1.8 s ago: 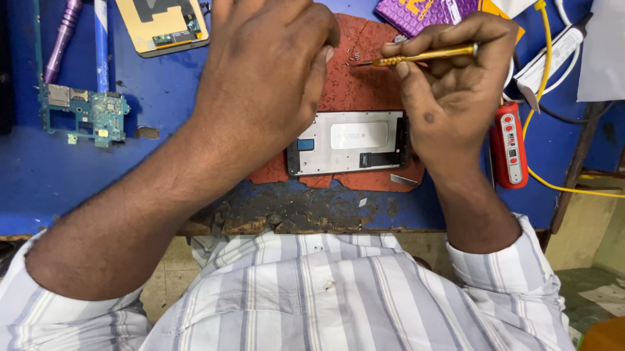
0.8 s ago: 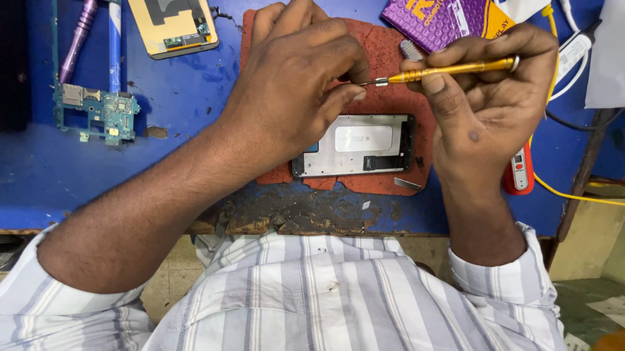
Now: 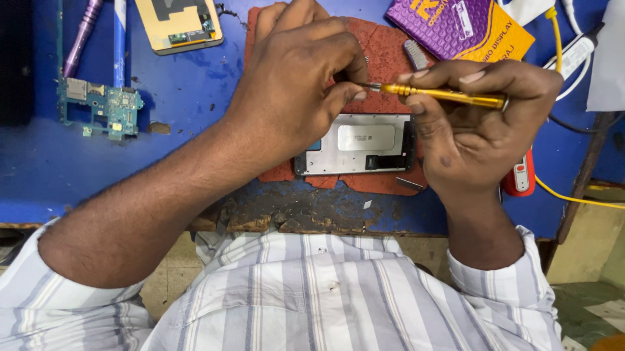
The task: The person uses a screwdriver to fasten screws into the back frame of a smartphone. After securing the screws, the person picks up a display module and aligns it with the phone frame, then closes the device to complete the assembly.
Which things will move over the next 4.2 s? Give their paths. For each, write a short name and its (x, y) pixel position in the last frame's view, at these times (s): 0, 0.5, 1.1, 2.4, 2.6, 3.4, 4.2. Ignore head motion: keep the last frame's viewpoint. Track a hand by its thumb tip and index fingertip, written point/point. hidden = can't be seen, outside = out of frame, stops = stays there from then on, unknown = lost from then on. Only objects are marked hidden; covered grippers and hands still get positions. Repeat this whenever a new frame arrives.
gold precision screwdriver: (436, 95) (384, 141) (359, 141) (355, 135) (362, 129) stops
left hand: (367, 95)/(350, 86) (317, 40)/(353, 18) (327, 25)/(345, 19) (343, 28)/(368, 9) (343, 26)/(366, 13) (347, 29)/(367, 18) (362, 22)/(371, 7)
right hand: (420, 95)/(476, 88) (374, 143)/(393, 134) (353, 146)/(374, 134) (355, 144)/(361, 136) (355, 139)/(371, 122) (352, 141)/(370, 125) (393, 136)/(403, 129)

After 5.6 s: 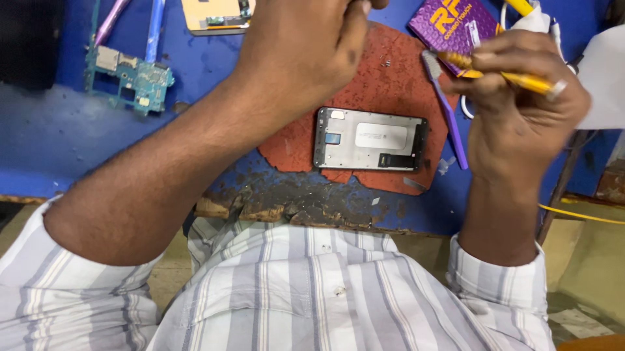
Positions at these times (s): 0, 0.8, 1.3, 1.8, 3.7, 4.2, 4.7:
gold precision screwdriver: (496, 72) (457, 66) (469, 86) (462, 90) (360, 130) (356, 132) (363, 129)
left hand: (358, 3)/(367, 4) (364, 48)/(368, 42) (384, 93)/(373, 79) (377, 90)/(367, 78) unknown
right hand: (489, 77)/(493, 66) (442, 64)/(493, 57) (456, 83)/(516, 82) (447, 84)/(502, 88) (361, 140)/(374, 126) (353, 141)/(369, 123) (352, 130)/(376, 116)

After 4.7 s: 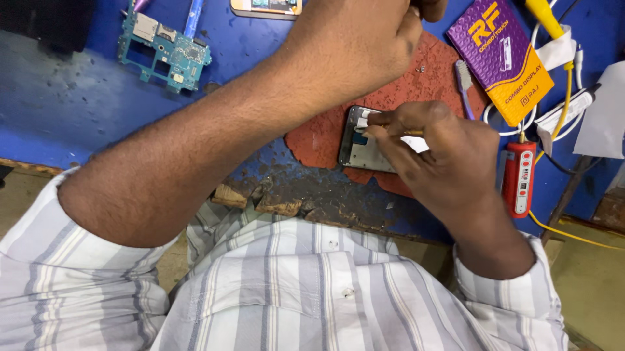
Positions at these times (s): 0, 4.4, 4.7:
gold precision screwdriver: (383, 131) (567, 86) (538, 76)
right hand: (370, 130)/(398, 119) (551, 109)/(563, 98) (521, 79)/(518, 66)

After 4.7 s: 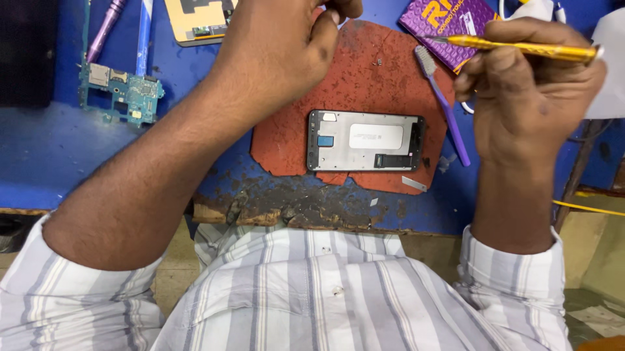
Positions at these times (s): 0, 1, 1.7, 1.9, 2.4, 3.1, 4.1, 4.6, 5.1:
gold precision screwdriver: (516, 47) (458, 69) (453, 86) (449, 86) (453, 91) (407, 167) (393, 163) (398, 164) (397, 166)
left hand: (332, 13)/(350, 10) (367, 86)/(364, 68) (368, 85)/(356, 74) (365, 85)/(353, 77) (372, 107)/(375, 82) (334, 132)/(370, 99) (340, 138)/(369, 105) stops
right hand: (497, 54)/(494, 40) (442, 68)/(501, 64) (441, 78)/(497, 78) (436, 81)/(490, 79) (440, 91)/(494, 82) (397, 167)/(417, 170) (386, 170)/(405, 163) (377, 164)/(406, 152) (377, 166)/(401, 157)

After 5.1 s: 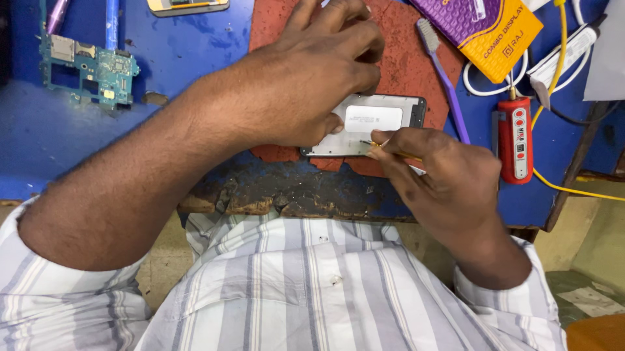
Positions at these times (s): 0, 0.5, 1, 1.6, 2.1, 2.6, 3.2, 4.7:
gold precision screwdriver: (394, 151) (377, 144) (385, 145) (379, 143) (495, 97) (488, 29) (451, 30) (446, 47)
left hand: (334, 123)/(363, 91) (335, 123)/(365, 89) (335, 105)/(370, 88) (338, 121)/(376, 91) (357, 55)/(369, 44) (341, 4)/outside (345, 36)/(347, 31) (372, 76)/(362, 70)
right hand: (373, 152)/(399, 143) (435, 167)/(413, 151) (422, 168)/(415, 152) (421, 173)/(426, 168) (486, 102)/(500, 83) (475, 28)/(481, 22) (435, 29)/(495, 5) (454, 41)/(486, 12)

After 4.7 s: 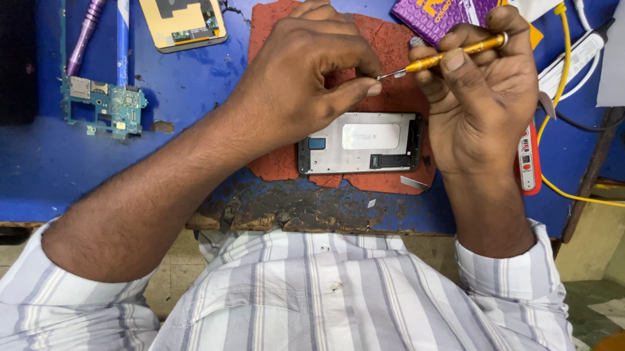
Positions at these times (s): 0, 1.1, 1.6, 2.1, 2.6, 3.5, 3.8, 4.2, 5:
gold precision screwdriver: (447, 58) (462, 72) (419, 108) (380, 113) (393, 102) (348, 112) (368, 111) stops
left hand: (373, 90)/(362, 85) (366, 84)/(356, 77) (348, 43)/(335, 37) (354, 23)/(342, 17) (359, 30)/(342, 26) (345, 33)/(332, 28) (354, 34)/(337, 27) (355, 34)/(340, 30) (358, 33)/(347, 25)
right hand: (455, 52)/(487, 21) (450, 69)/(512, 67) (409, 112)/(438, 97) (376, 113)/(388, 104) (361, 109)/(389, 92) (348, 125)/(345, 106) (350, 116)/(363, 96) (350, 115)/(355, 104) (347, 121)/(356, 96)

